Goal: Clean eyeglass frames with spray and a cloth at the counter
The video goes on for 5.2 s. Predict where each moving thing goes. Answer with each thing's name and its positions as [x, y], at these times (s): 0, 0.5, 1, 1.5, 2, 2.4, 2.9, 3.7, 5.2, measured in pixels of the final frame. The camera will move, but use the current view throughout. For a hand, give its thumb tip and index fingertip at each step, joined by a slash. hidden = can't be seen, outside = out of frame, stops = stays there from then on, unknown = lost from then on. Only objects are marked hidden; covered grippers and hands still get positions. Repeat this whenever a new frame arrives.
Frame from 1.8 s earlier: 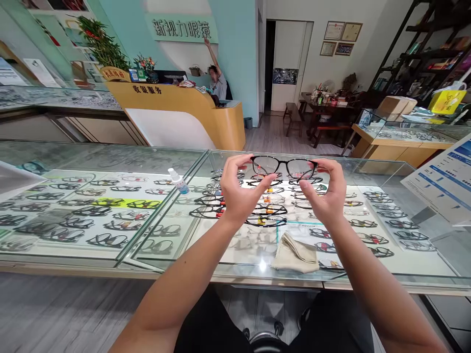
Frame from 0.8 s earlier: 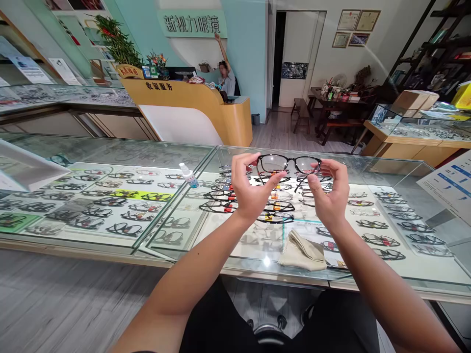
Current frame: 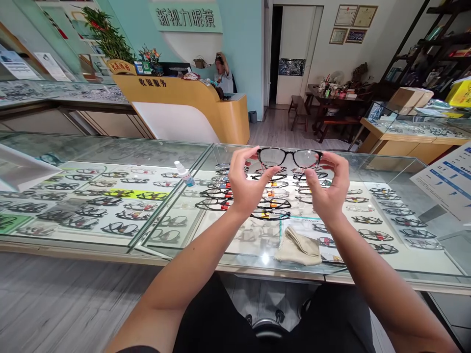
black-framed eyeglasses: [289, 157] [304, 87] [306, 97] [308, 98] [300, 94] [298, 92] [302, 94] [300, 95] [306, 121]
left hand: [281, 169]/[260, 150] [294, 109]/[262, 81] [298, 119]/[268, 95] [290, 112]/[267, 88] [286, 112]/[263, 77] [274, 118]/[262, 76] [288, 120]/[257, 72] [289, 117]/[259, 71] [305, 135]/[291, 89]
right hand: [306, 171]/[320, 156] [326, 109]/[347, 85] [330, 114]/[342, 95] [327, 119]/[347, 93] [328, 118]/[341, 91] [344, 98]/[338, 90] [346, 89]/[333, 101] [340, 92]/[337, 96] [310, 121]/[307, 130]

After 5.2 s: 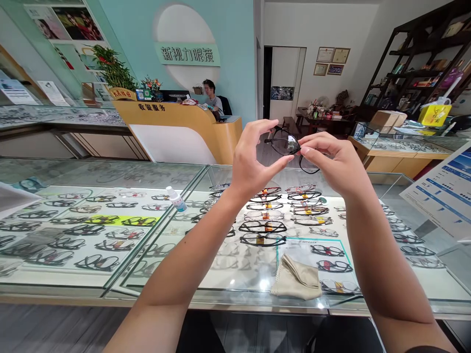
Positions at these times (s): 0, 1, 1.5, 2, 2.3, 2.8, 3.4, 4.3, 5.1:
black-framed eyeglasses: [296, 149] [293, 150] [289, 144] [329, 187] [328, 232] [319, 235] [310, 237] stops
clear-rimmed eyeglasses with dark temples and yellow tag: [311, 222] [311, 222] [311, 222] [311, 222] [311, 222] [311, 222] [327, 220] [282, 199] [285, 201]
left hand: [296, 162]/[280, 123] [289, 150]/[273, 119] [297, 150]/[293, 160] [319, 198]/[315, 202] [324, 233]/[319, 236] [319, 229]/[314, 232] [315, 216]/[313, 219] [285, 203]/[276, 203] [287, 207]/[281, 207]
right hand: [300, 150]/[298, 157] [294, 152]/[292, 157] [294, 155]/[287, 153] [348, 168]/[347, 168] [350, 177]/[349, 175] [347, 177]/[346, 176] [345, 177]/[344, 176] [286, 206]/[289, 202] [289, 210]/[295, 202]

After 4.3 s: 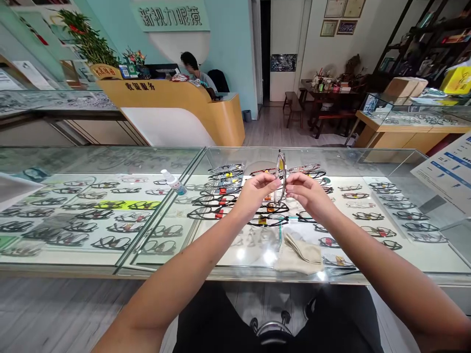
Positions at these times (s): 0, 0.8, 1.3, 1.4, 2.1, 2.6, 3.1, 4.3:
clear-rimmed eyeglasses with dark temples and yellow tag: [281, 177] [283, 180] [284, 180] [284, 181] [285, 182] [286, 183] [287, 183] [298, 181]
left hand: [285, 183]/[276, 184] [288, 187]/[281, 187] [287, 184]/[281, 188] [287, 184]/[281, 189] [288, 184]/[282, 188] [284, 182]/[279, 188] [283, 181]/[279, 188] [291, 190]/[286, 193]
right hand: [287, 187]/[289, 182] [290, 190]/[297, 182] [289, 187]/[298, 185] [291, 185]/[297, 187] [285, 186]/[291, 184] [290, 186]/[297, 189] [295, 182]/[295, 187] [298, 185]/[302, 171]

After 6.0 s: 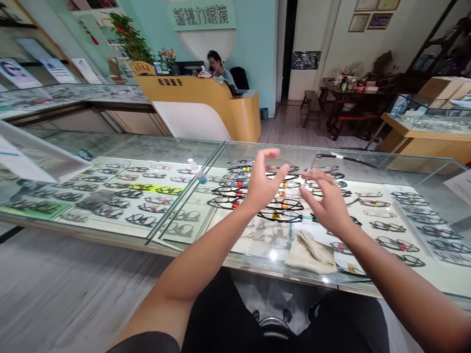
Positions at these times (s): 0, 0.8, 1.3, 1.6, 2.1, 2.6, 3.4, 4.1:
clear-rimmed eyeglasses with dark temples and yellow tag: [313, 175] [321, 173] [321, 171] [322, 169] [321, 167] [323, 167] [322, 167] [319, 169]
small white spray bottle: [197, 172] [193, 169] [196, 158] [227, 149] [281, 169] [274, 174] [279, 173] [284, 173]
left hand: [285, 164]/[277, 155] [205, 151]/[188, 157] [206, 146]/[197, 146] [233, 133]/[234, 135] [278, 153]/[286, 159] [273, 149]/[279, 167] [280, 155]/[288, 175] [286, 163]/[295, 171]
right hand: [301, 189]/[300, 178] [308, 186]/[308, 179] [308, 185]/[307, 179] [310, 183]/[308, 174] [312, 181]/[310, 173] [316, 177]/[310, 173] [315, 177]/[308, 173] [315, 179]/[306, 176]

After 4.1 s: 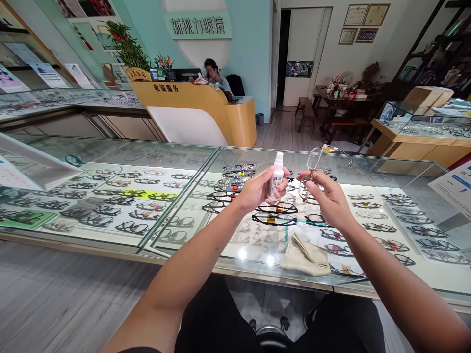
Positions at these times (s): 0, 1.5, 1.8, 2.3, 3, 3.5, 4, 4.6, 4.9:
clear-rimmed eyeglasses with dark temples and yellow tag: [311, 173] [307, 176] [307, 176] [296, 186] [303, 179] [303, 178] [309, 177] stops
small white spray bottle: [277, 176] [250, 185] [262, 187] [274, 187] [287, 190] [291, 193] [228, 152] [170, 169] [171, 174]
left hand: [279, 167]/[288, 175] [239, 199]/[248, 206] [242, 165]/[260, 202] [279, 168]/[277, 195] [292, 178]/[281, 202] [298, 186]/[278, 207] [224, 135]/[237, 150] [160, 155]/[174, 165] [159, 160]/[173, 170]
right hand: [307, 182]/[299, 180] [304, 184]/[298, 184] [304, 185]/[297, 183] [297, 197]/[284, 197] [304, 186]/[291, 184] [305, 186]/[292, 182] [311, 179]/[298, 179] stops

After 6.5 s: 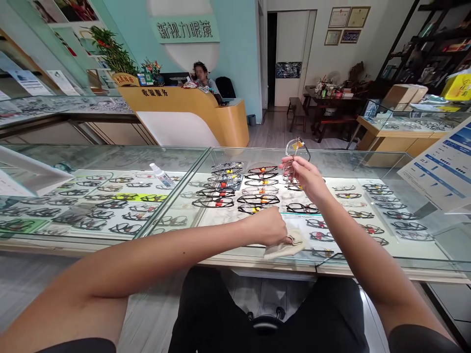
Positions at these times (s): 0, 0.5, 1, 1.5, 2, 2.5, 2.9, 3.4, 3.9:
clear-rimmed eyeglasses with dark temples and yellow tag: [294, 162] [297, 159] [298, 157] [278, 166] [291, 161] [306, 150] [307, 152] [295, 158] [273, 174]
beige cleaning cloth: [286, 242] [276, 234] [264, 183] [263, 192] [266, 188] [277, 179] [272, 172] [253, 170] [261, 171]
left hand: [290, 244]/[273, 235] [282, 217]/[298, 221] [258, 167]/[268, 162] [264, 169]/[269, 165] [265, 170]/[271, 177] [271, 183]/[272, 185] [262, 166]/[264, 171] [254, 159]/[250, 163] [255, 160]/[257, 167]
right hand: [291, 162]/[283, 162] [296, 159]/[288, 158] [298, 158]/[289, 158] [278, 178]/[268, 176] [292, 161]/[283, 161] [310, 152]/[300, 150] [310, 150]/[300, 150] [296, 160]/[286, 161] [271, 183]/[261, 185]

